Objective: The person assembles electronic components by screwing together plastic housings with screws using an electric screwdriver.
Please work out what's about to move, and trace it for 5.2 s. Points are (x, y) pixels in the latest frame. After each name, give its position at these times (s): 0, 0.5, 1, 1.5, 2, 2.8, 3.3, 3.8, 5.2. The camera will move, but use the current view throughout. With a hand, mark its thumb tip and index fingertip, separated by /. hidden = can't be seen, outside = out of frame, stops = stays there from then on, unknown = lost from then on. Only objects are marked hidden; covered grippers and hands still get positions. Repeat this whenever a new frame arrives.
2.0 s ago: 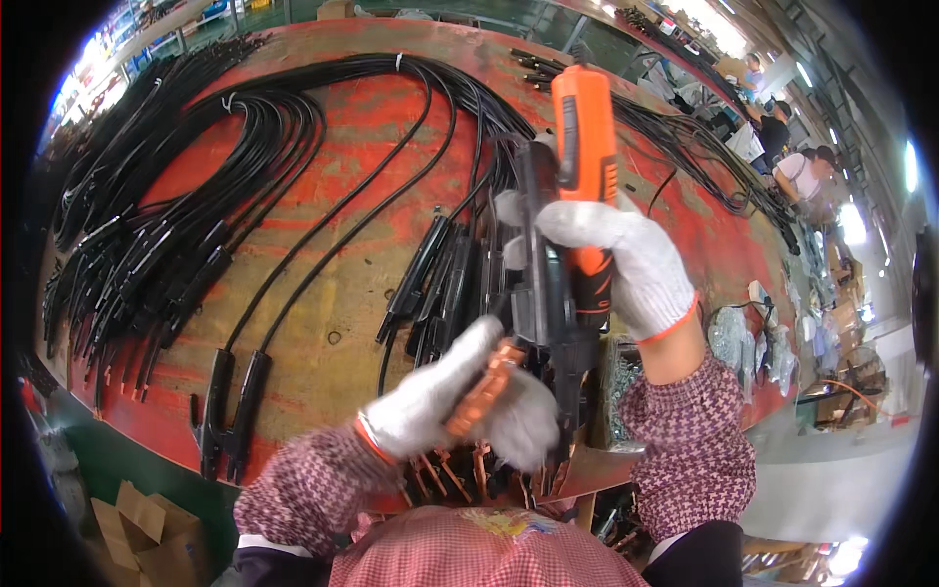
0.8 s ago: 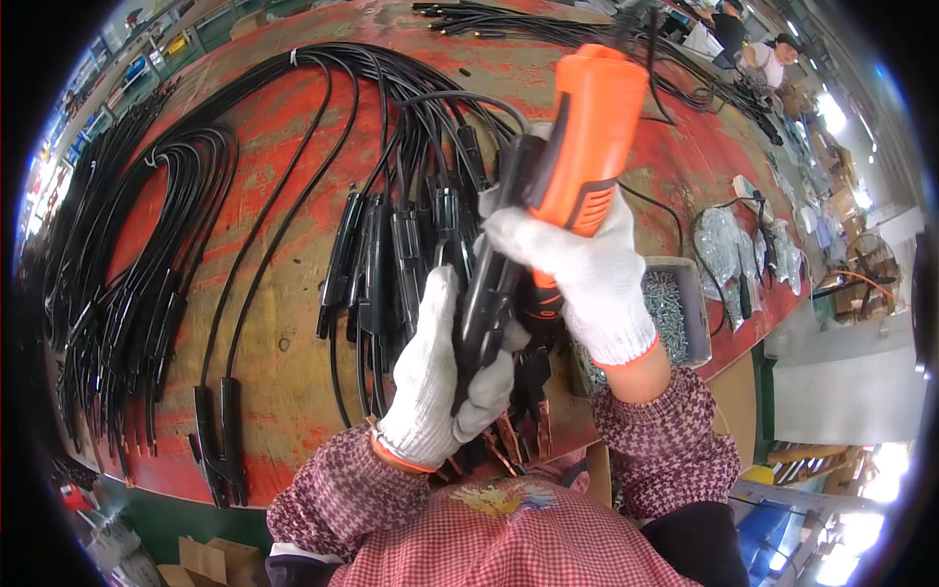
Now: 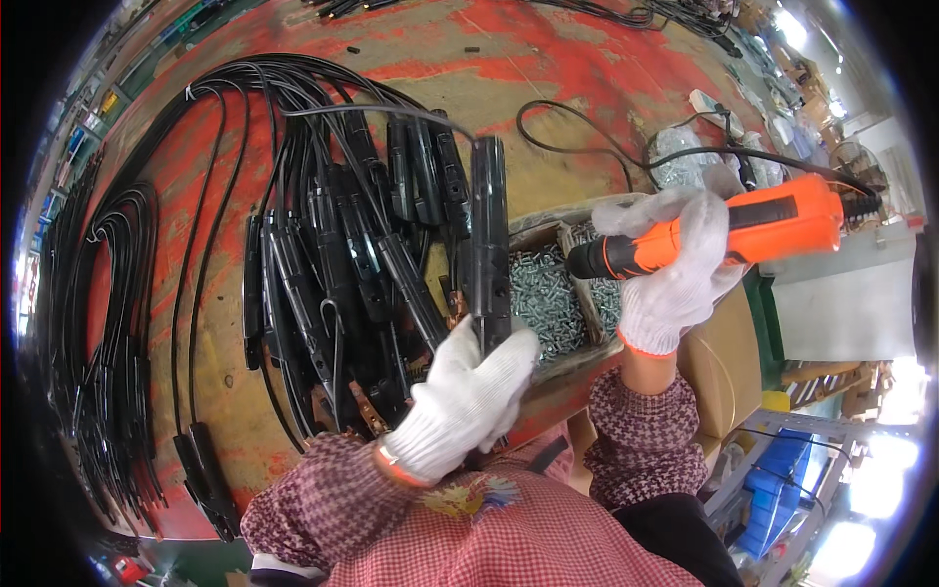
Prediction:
orange electric screwdriver: (712, 232) (719, 256) (728, 297) (716, 292) (761, 338) (724, 276) (748, 310) (731, 297) (718, 293)
black electrode holder with cable: (489, 257) (505, 251) (487, 278) (503, 282) stops
left hand: (528, 339)/(520, 354) (550, 332)/(541, 340) (530, 363)/(527, 381) (554, 357)/(548, 369) (556, 356)/(548, 365) (549, 362)/(541, 369) stops
right hand: (664, 211)/(682, 187) (701, 230)/(696, 195) (713, 285)/(700, 236) (720, 268)/(692, 239) (807, 328)/(756, 295) (743, 259)/(717, 215) (826, 296)/(775, 246) (685, 275)/(752, 259) (691, 264)/(743, 255)

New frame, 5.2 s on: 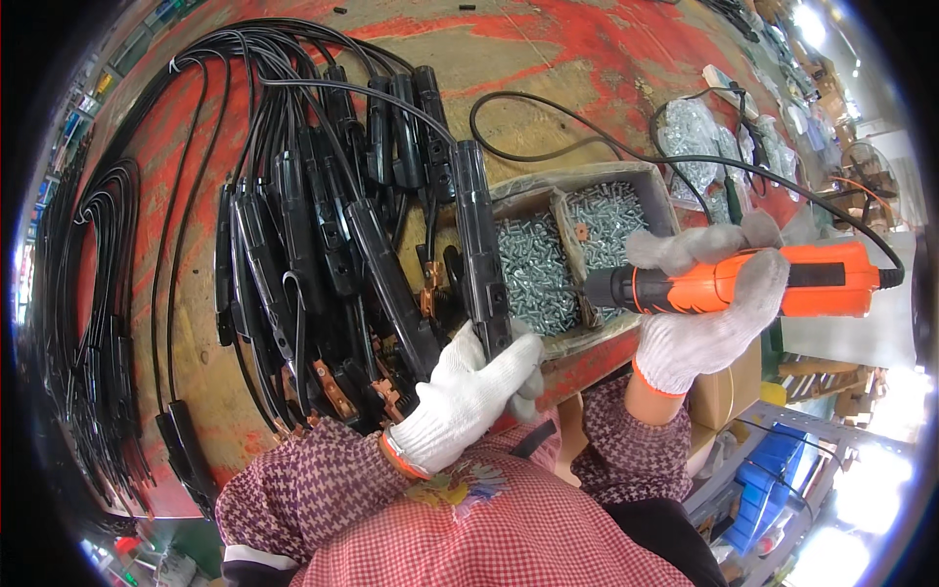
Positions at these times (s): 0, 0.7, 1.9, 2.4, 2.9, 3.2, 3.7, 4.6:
orange electric screwdriver: (734, 283) (707, 247) (758, 340) (752, 329) (805, 319) (772, 297) (799, 326) (772, 308)
black electrode holder with cable: (480, 254) (481, 254) (485, 251) (483, 252) (451, 207) (345, 121) (477, 239) (483, 235)
left hand: (536, 343)/(528, 355) (537, 346)/(528, 348) (537, 344)/(530, 345) (530, 349)/(522, 353) (442, 286)/(475, 343) (286, 182)/(365, 169) (526, 304)/(500, 283) (541, 301)/(499, 266)
right hand: (703, 245)/(766, 242) (672, 233)/(720, 209) (861, 363)/(801, 275) (768, 341)/(733, 264) (838, 337)/(805, 266) (791, 314)/(755, 237) (858, 322)/(812, 275) (888, 318)/(819, 241)

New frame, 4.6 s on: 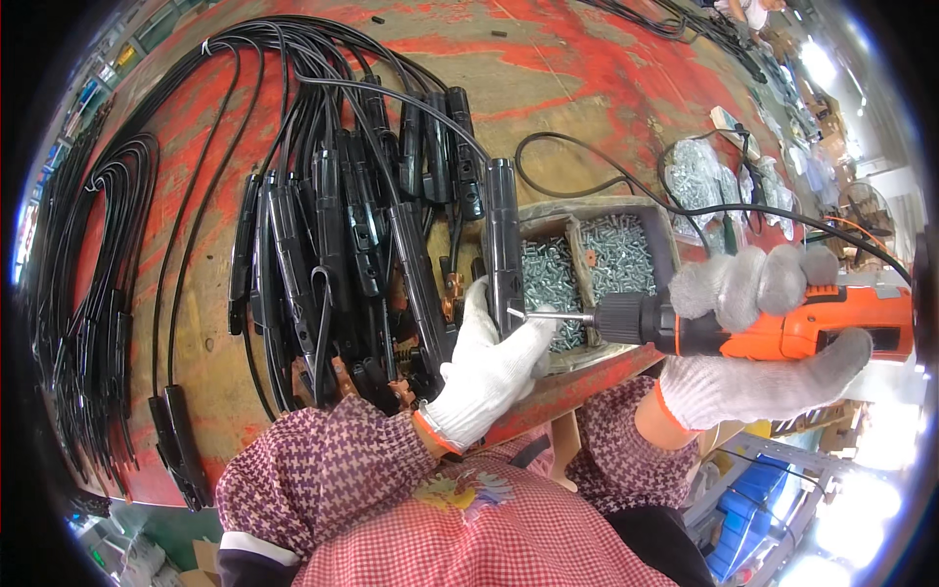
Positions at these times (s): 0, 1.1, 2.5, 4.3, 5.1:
orange electric screwdriver: (760, 324) (755, 328) (732, 285) (229, 85) (382, 86)
black electrode holder with cable: (503, 252) (507, 250) (180, 359) (165, 372) (165, 372)
black electrode holder with cable: hidden hidden hidden (248, 285) (321, 224)
left hand: (553, 317)/(514, 284) (551, 315)/(510, 278) (193, 421)/(185, 401) (283, 380)/(353, 375) (273, 329)/(348, 358)
right hand: (861, 331)/(801, 270) (857, 330)/(782, 285) (811, 264)/(770, 233) (165, 207)/(209, 104) (304, 188)/(341, 44)

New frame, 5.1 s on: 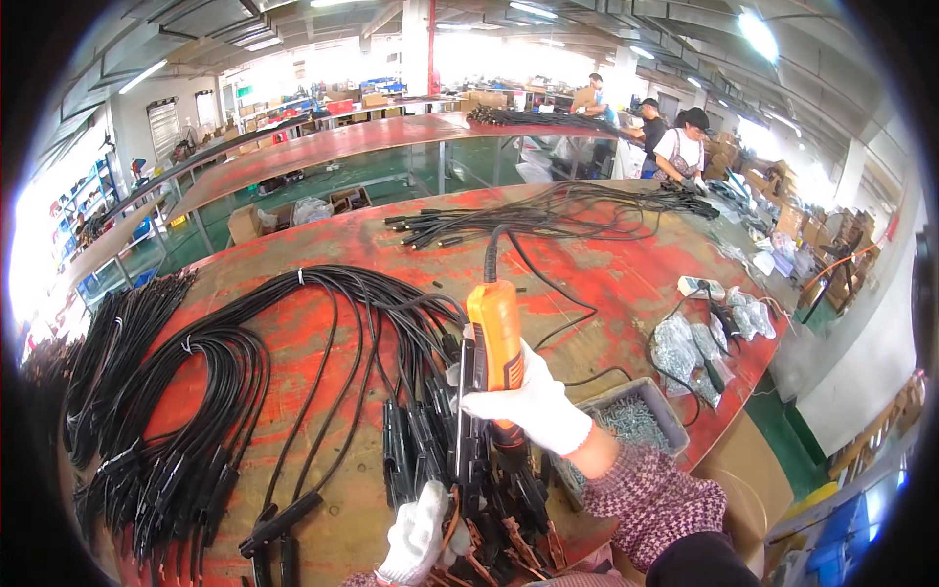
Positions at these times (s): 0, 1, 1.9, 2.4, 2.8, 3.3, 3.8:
orange electric screwdriver: (499, 360) (540, 359) (692, 384) (675, 395) (719, 406) (714, 421) (720, 430)
black electrode holder with cable: (467, 426) (494, 429) (569, 433) stops
left hand: (430, 485)/(467, 510) (446, 438)/(514, 465) (594, 507)/(598, 510) (592, 472)/(591, 476) (595, 472)/(594, 477) (593, 472)/(583, 495) (596, 475)/(586, 492)
right hand: (469, 406)/(471, 334) (503, 403)/(500, 352) (680, 372)/(693, 344) (632, 392)/(666, 356) (770, 377)/(746, 357) (773, 396)/(742, 362) (782, 412)/(752, 363)

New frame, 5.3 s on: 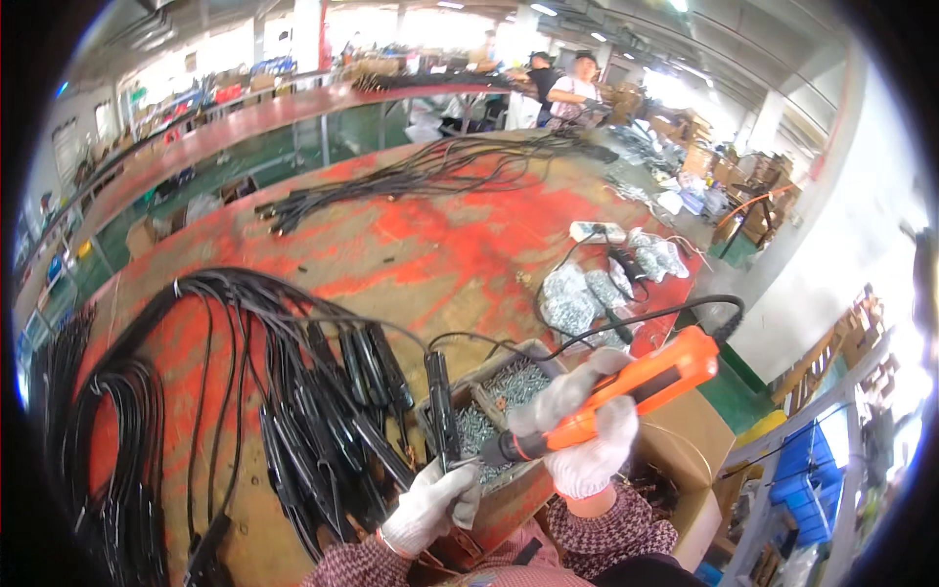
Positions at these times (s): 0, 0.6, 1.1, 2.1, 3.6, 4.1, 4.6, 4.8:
orange electric screwdriver: (609, 402) (592, 372) (550, 341) (557, 363) (611, 345) (598, 355) (616, 377) (616, 380)
black electrode holder with cable: (442, 414) (462, 407) (462, 411) (461, 412) (421, 387) (459, 413) stops
left hand: (474, 470)/(466, 486) (493, 454)/(487, 462) (499, 464)/(490, 472) (495, 462)/(488, 464) (413, 421)/(427, 425) (493, 443)/(475, 447) (497, 445)/(482, 446) (498, 445)/(483, 447)
right hand: (614, 400)/(597, 357) (556, 372)/(569, 332) (505, 357)/(514, 321) (541, 357)/(535, 324) (583, 337)/(601, 323) (561, 349)/(579, 324) (673, 345)/(637, 330) (675, 347)/(628, 329)

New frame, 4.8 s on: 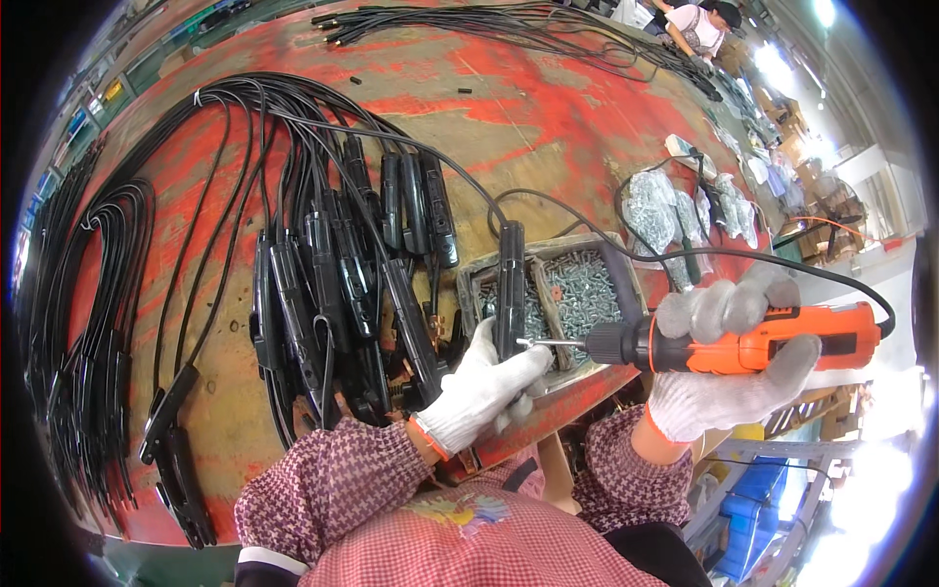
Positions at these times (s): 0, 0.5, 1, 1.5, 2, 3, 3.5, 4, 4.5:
orange electric screwdriver: (741, 342) (726, 329) (724, 329) (712, 287) (699, 255) (654, 304) (695, 317) (663, 337) (334, 255)
black electrode holder with cable: (509, 296) (510, 295) (509, 295) (509, 296) (504, 293) (192, 439) (208, 468) stops
black electrode holder with cable: (266, 301) (266, 301) (266, 301) (266, 301) (266, 301) (266, 301) (266, 301) (257, 313) (267, 378)
left hand: (546, 353)/(520, 346) (546, 352)/(525, 346) (543, 353)/(523, 344) (544, 353)/(519, 346) (539, 350)/(511, 337) (210, 435)/(161, 398) (270, 374)/(237, 332) (262, 321)/(281, 319) (266, 386)/(316, 391)
right hand: (818, 343)/(778, 290) (795, 333)/(754, 268) (792, 338)/(752, 259) (746, 273)/(703, 225) (712, 253)/(672, 212) (669, 264)/(644, 253) (695, 303)/(705, 284) (653, 311)/(634, 328) (310, 335)/(319, 243)

